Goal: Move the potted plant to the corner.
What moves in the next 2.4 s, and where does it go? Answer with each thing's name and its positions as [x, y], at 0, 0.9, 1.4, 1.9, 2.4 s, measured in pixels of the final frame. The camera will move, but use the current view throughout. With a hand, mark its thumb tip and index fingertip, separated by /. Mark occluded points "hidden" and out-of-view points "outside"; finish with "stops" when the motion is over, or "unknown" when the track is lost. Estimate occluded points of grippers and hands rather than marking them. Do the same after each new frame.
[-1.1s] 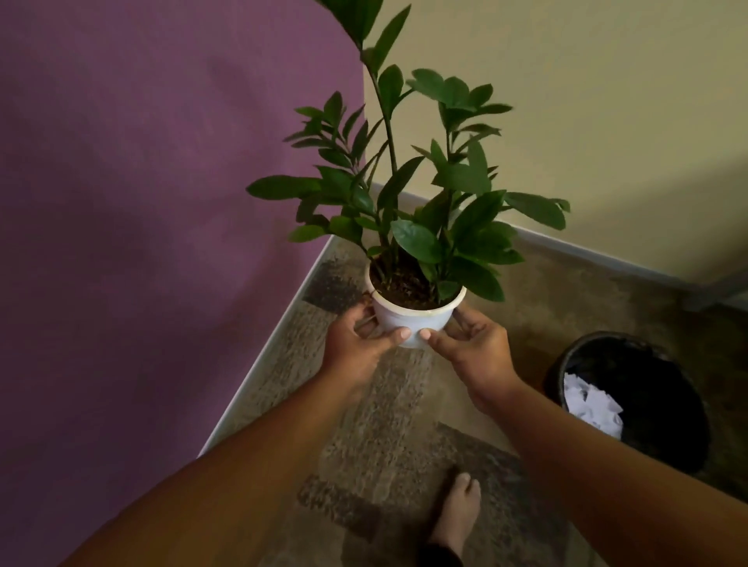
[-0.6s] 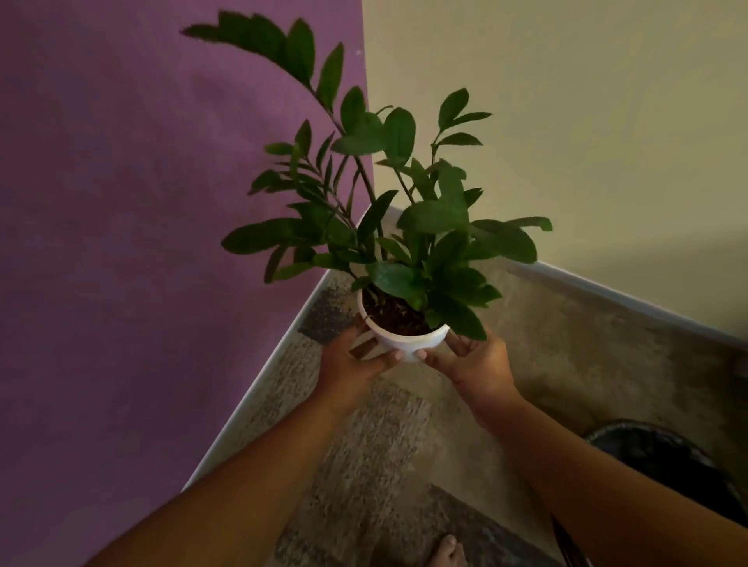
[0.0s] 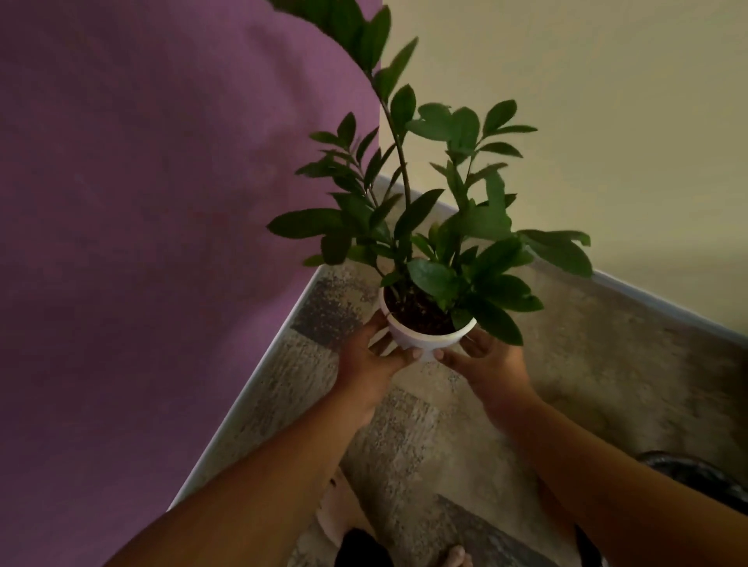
green leafy plant in a white pot: [425, 257] [409, 231] [402, 240] [401, 246] [401, 246]
left hand: [418, 355]/[396, 311] [405, 279]/[393, 267] [400, 291]/[391, 278] [409, 314]/[394, 306] [404, 353]/[384, 324]
right hand: [434, 354]/[460, 311] [413, 282]/[424, 266] unknown

